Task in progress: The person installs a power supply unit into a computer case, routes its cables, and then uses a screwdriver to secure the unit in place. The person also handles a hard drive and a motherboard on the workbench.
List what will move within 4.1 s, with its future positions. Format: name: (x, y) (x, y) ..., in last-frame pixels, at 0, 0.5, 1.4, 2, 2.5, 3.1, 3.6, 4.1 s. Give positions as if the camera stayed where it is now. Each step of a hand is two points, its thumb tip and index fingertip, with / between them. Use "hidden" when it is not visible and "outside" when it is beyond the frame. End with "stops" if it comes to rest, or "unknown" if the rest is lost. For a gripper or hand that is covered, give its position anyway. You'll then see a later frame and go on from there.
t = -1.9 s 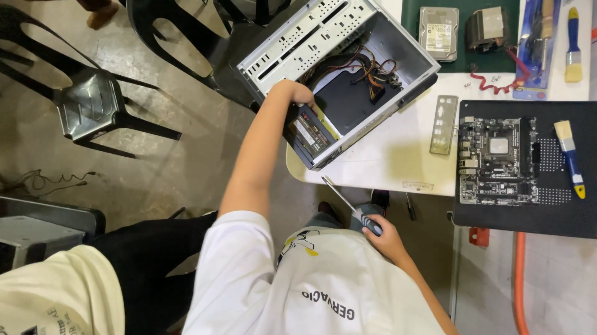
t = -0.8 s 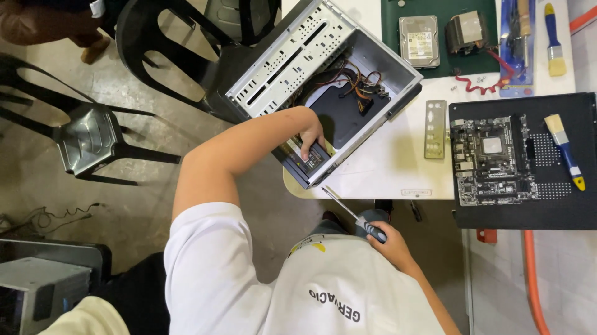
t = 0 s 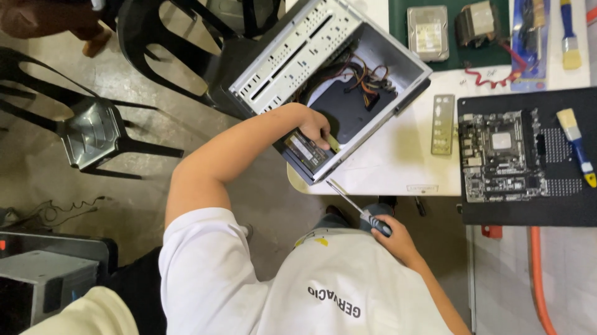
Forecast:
left hand: (329, 149)/(325, 142) (338, 148)/(322, 143) (340, 137)/(322, 147) (338, 136)/(321, 148) (337, 136)/(318, 148) (336, 135)/(317, 149) (337, 135)/(319, 149) (315, 125)/(303, 113)

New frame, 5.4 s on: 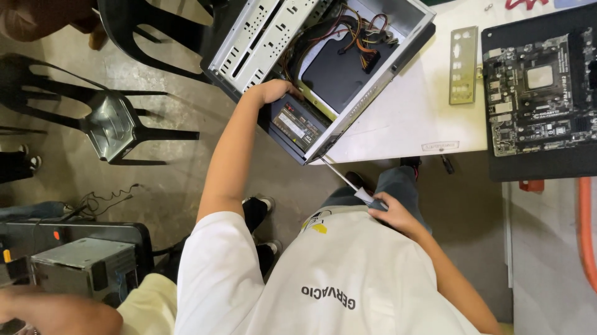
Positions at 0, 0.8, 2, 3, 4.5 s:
screwdriver with blue-gray handle: (356, 190) (360, 185) (365, 181) (364, 186) (364, 187)
right hand: (368, 210)/(370, 198) (370, 208)/(376, 192) (393, 192)/(397, 192) (386, 199)/(386, 200) (377, 199)/(377, 198)

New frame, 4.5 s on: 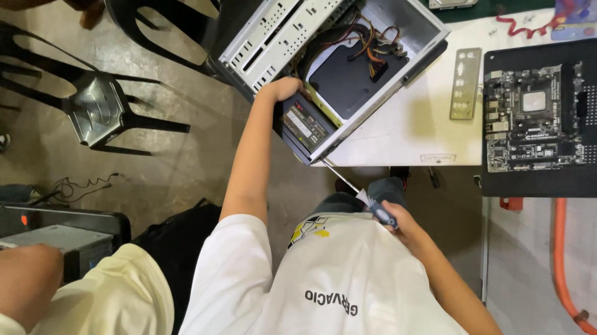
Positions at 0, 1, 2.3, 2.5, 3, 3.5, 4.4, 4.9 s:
screwdriver with blue-gray handle: (361, 195) (381, 188) (585, 154) (582, 150) (564, 117) (489, 125) (400, 144) (384, 136)
small metal screw: hidden hidden hidden (495, 22) (533, 27) (447, 52) (341, 113) (324, 106)
left hand: (312, 99)/(307, 100) (303, 85)/(305, 87) (494, 33)/(493, 34) (499, 32)/(497, 31) (524, 26)/(527, 25) (444, 52)/(450, 51) (340, 103)/(336, 108) (320, 95)/(323, 102)
right hand: (373, 208)/(372, 207) (392, 205)/(397, 197) (583, 179)/(580, 181) (583, 172)/(579, 172) (572, 150)/(577, 137) (504, 157)/(508, 139) (418, 169)/(424, 151) (402, 161)/(405, 146)

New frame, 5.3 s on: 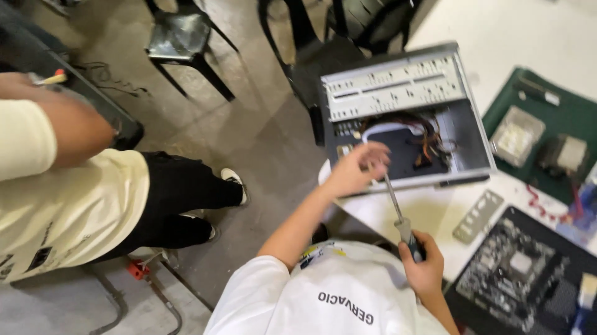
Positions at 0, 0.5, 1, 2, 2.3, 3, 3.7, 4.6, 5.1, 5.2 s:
screwdriver with blue-gray handle: (400, 218) (400, 248) (390, 248) stops
black power supply unit: (345, 155) (348, 168) (350, 169) (351, 175) stops
small metal screw: (384, 172) (379, 198) (370, 199) stops
left hand: (381, 162)/(385, 153) (368, 138)/(356, 131) (365, 133)/(356, 139) (372, 163)/(365, 141) (368, 149)/(354, 141) (366, 132)/(352, 145) (365, 131)/(352, 145) (373, 150)/(363, 140) (367, 178)/(363, 160) (372, 169)/(361, 160)
right hand: (404, 244)/(410, 235) (402, 273)/(408, 264) (390, 271)/(399, 262) (391, 273)/(400, 265) (392, 274)/(402, 266) (391, 271)/(401, 265) (392, 275)/(405, 270) (395, 277)/(403, 270) (391, 283)/(402, 265) (390, 283)/(401, 267)

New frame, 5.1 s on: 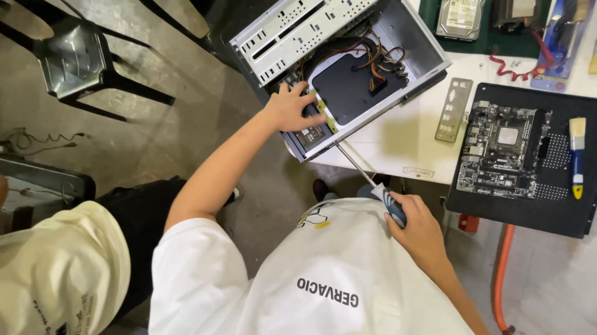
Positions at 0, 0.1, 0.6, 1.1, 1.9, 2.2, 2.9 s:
left hand: (324, 126)/(313, 107) (325, 114)/(312, 109) (328, 113)/(312, 108) (329, 111)/(312, 108) (330, 101)/(313, 107) (321, 89)/(316, 91) (315, 91)/(293, 84)
right hand: (387, 216)/(391, 195) (387, 216)/(392, 196) (387, 217)/(392, 198) (388, 213)/(393, 196) (388, 215)/(391, 201) (387, 229)/(397, 207) (396, 220)/(408, 203)

